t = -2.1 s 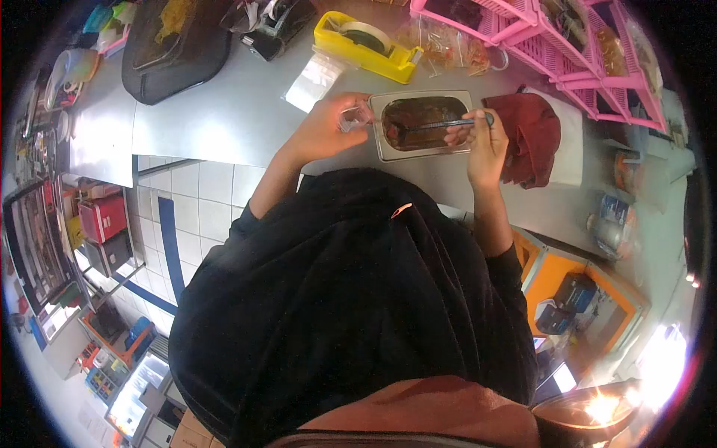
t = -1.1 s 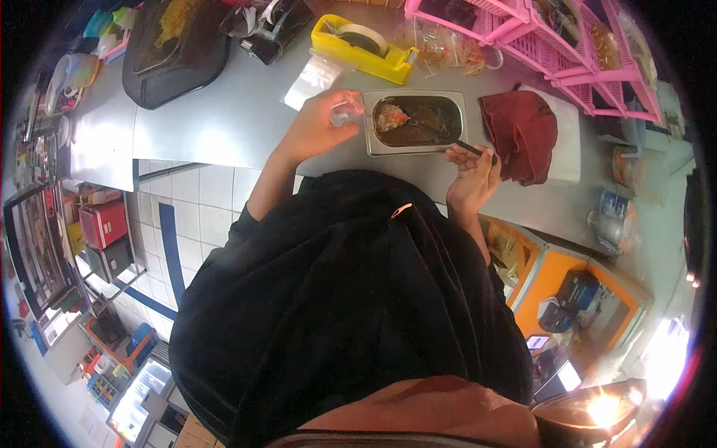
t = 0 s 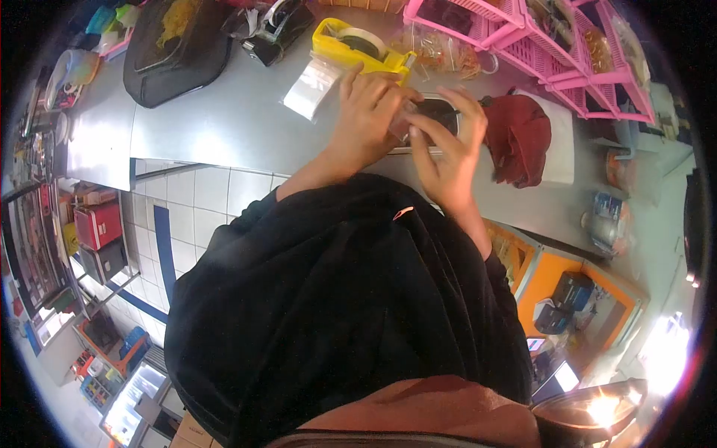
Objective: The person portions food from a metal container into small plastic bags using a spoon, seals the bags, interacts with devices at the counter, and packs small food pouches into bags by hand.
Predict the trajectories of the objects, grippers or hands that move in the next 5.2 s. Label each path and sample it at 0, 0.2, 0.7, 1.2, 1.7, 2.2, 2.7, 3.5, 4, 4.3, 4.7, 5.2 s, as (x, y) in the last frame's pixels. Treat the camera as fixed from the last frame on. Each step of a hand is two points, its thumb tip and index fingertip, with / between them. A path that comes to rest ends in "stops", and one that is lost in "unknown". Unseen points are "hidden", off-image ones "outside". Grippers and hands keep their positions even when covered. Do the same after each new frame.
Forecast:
black long-handled spoon: (469, 114) (463, 111) (463, 111) (441, 117) (420, 132) (415, 148) (425, 132) (496, 115) (478, 133) (467, 154) (467, 157) (470, 164)
small clear zip bag: (403, 119) (402, 122) (398, 131) (334, 96) (333, 104) (329, 98) (330, 97) (392, 101) (404, 105) (419, 121) stops
left hand: (405, 112)/(415, 95) (414, 116)/(429, 107) (405, 115)/(419, 109) (353, 95)/(339, 76) (343, 108)/(340, 94) (341, 103)/(334, 89) (344, 101)/(336, 89) (400, 104)/(396, 86) (415, 115)/(406, 88) (428, 132)/(425, 103) (432, 136)/(424, 103) (430, 131)/(427, 104)
right hand: (426, 132)/(429, 119) (399, 133)/(395, 114) (392, 131)/(389, 119) (467, 100)/(463, 102) (447, 122)/(437, 128) (443, 150)/(432, 153) (475, 141)/(458, 140) (560, 144)/(541, 138) (551, 170)/(531, 158) (491, 172)/(499, 170) (472, 192)/(488, 180) (479, 200)/(494, 185)

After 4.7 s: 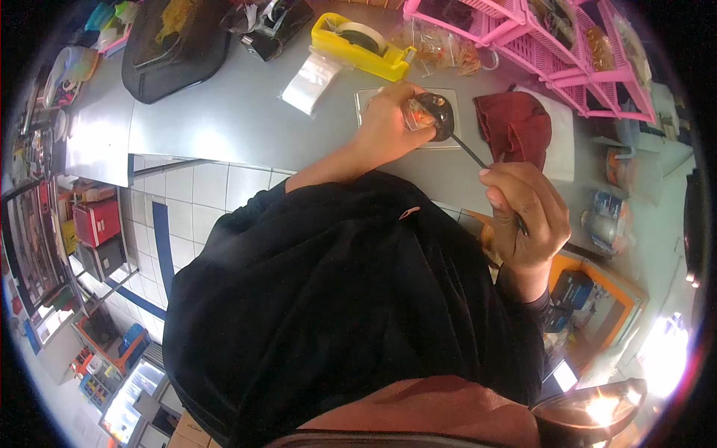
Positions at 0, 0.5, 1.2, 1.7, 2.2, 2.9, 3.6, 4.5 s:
black long-handled spoon: (467, 150) (470, 157) (493, 143) (505, 142) (395, 118) stops
small clear zip bag: (418, 115) (416, 115) (416, 114) (415, 112) (396, 102) (427, 113) (416, 135) (471, 54)
pack of clear zip bags: (310, 82) (310, 82) (310, 82) (310, 82) (310, 82) (310, 82) (310, 82) (318, 68)
left hand: (432, 131)/(424, 98) (429, 125)/(426, 99) (430, 124)/(421, 97) (431, 125)/(427, 103) (394, 74)/(402, 54) (406, 100)/(409, 97) (409, 125)/(415, 119) (330, 74)/(295, 46)
right hand: (472, 187)/(489, 174) (479, 194)/(495, 179) (564, 188)/(545, 171) (582, 201)/(557, 178) (465, 137)/(475, 114) (455, 113)/(454, 109) (426, 129)/(428, 125) (518, 58)/(520, 59)

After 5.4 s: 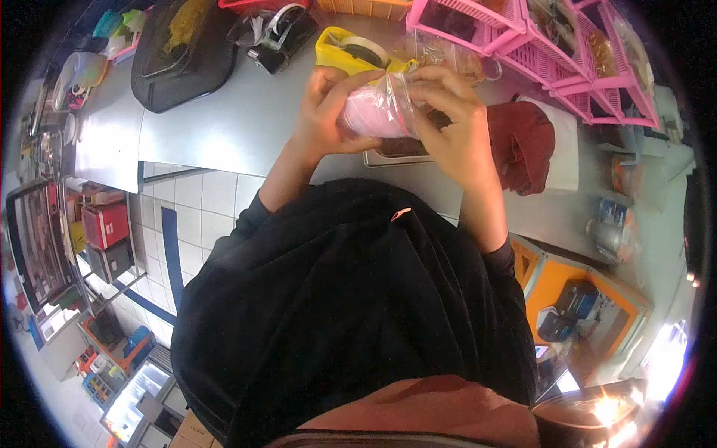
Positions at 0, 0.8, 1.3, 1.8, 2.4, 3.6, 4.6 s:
pack of clear zip bags: (379, 109) (394, 125) (372, 97) (324, 83) (427, 120) (407, 107) (294, 95)
small clear zip bag: hidden hidden hidden hidden hidden (491, 114) (395, 120)
dark red cloth: (522, 144) (522, 144) (522, 144) (538, 152) (515, 153) stops
left hand: (383, 134)/(378, 73) (381, 150)/(400, 86) (371, 129)/(354, 65) (293, 75)/(359, 47) (431, 151)/(439, 84) (405, 137)/(406, 60) (401, 127)/(399, 129)
right hand: (409, 105)/(405, 90) (411, 142)/(406, 126) (500, 94)/(510, 77) (562, 158)/(563, 158) (506, 146)/(512, 145) (501, 123)/(491, 119) (406, 145)/(418, 125)

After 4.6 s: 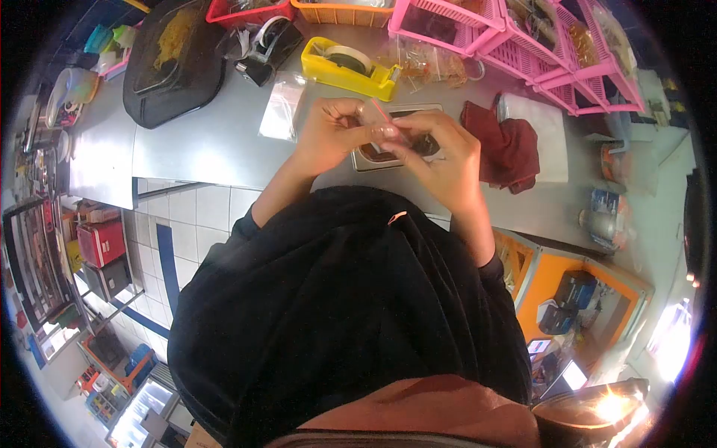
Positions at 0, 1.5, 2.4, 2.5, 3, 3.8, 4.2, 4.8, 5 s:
black long-handled spoon: (380, 140) (380, 140) (380, 140) (380, 140) (380, 140) (380, 140) (379, 134) (386, 159) (405, 155)
rectangular metal food container: (401, 139) (401, 139) (401, 139) (401, 139) (401, 139) (401, 139) (401, 139) (401, 139) (360, 103)
small clear zip bag: (380, 123) (377, 129) (371, 115) (354, 110) (355, 123) (310, 103) (296, 85) (327, 119) (331, 121)
left hand: (386, 130)/(384, 132) (396, 146)/(384, 170) (387, 142)/(375, 157) (378, 136)/(370, 156) (361, 152)/(341, 164) (337, 103)/(327, 79) (319, 83)/(307, 63) (335, 130)/(333, 115) (340, 134)/(340, 118)
right hand: (391, 146)/(401, 126) (399, 159)/(403, 147) (396, 133)/(399, 128) (389, 136)/(386, 131) (370, 142)/(371, 121) (429, 108)/(441, 100) (344, 145)/(350, 132) (393, 163)/(398, 161) (409, 165)/(414, 164)

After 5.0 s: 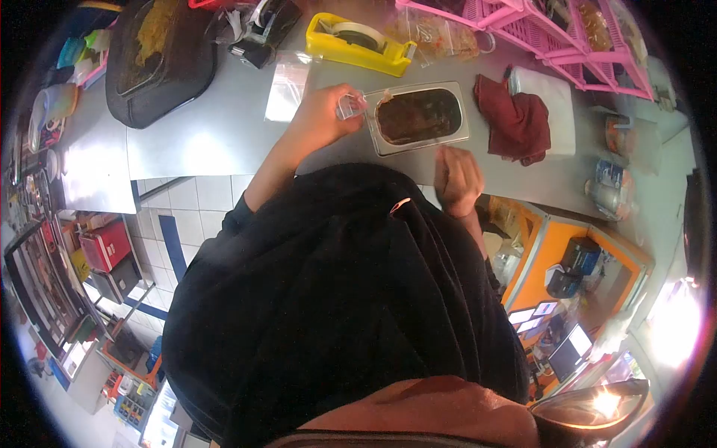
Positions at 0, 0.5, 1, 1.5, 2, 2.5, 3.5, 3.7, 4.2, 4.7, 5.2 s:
black long-handled spoon: (428, 139) (408, 143) (427, 129) (425, 137) (409, 144) (412, 144) (418, 140) (433, 143) (418, 142) (420, 145) (424, 134)
right hand: (435, 152)/(441, 152) (421, 144)/(423, 148) (470, 135)/(450, 136) (465, 148)/(448, 147) (428, 157)/(430, 154) (422, 148)/(427, 146) (423, 150)/(427, 148) (440, 155)/(442, 157) (454, 144)/(438, 147) (451, 143)/(442, 151) (434, 146)/(438, 145)

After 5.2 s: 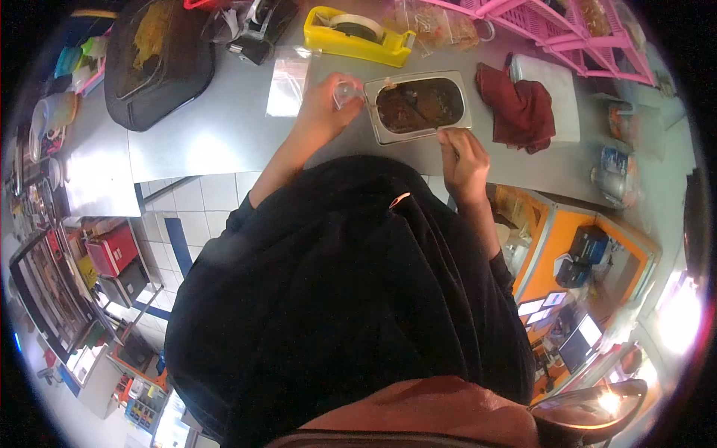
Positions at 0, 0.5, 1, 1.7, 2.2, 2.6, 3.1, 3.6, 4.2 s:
black long-handled spoon: (428, 121) (445, 134) (439, 156) (434, 147) (419, 151) (438, 145) (465, 142) (491, 146) hidden
rectangular metal food container: (418, 106) (426, 120) (433, 127) (432, 117) (429, 111) (430, 108) (419, 102) stops
small clear zip bag: (347, 94) (357, 99) (367, 116) (361, 113) (355, 112) (356, 110) (339, 86) (444, 79) (586, 272)
left hand: (361, 106)/(357, 90) (378, 103)/(368, 95) (389, 120)/(379, 112) (381, 116)/(370, 107) (378, 113)/(365, 106) (377, 114)/(366, 106) (364, 90)/(350, 78) (472, 80)/(464, 67) (588, 268)/(592, 267)
right hand: (438, 134)/(442, 133) (446, 159)/(446, 146) (444, 172)/(445, 170) (455, 146)/(433, 148) (441, 160)/(432, 164) (459, 144)/(437, 147) (454, 153)/(461, 143) (500, 235)/(518, 240) (585, 324)/(585, 345)

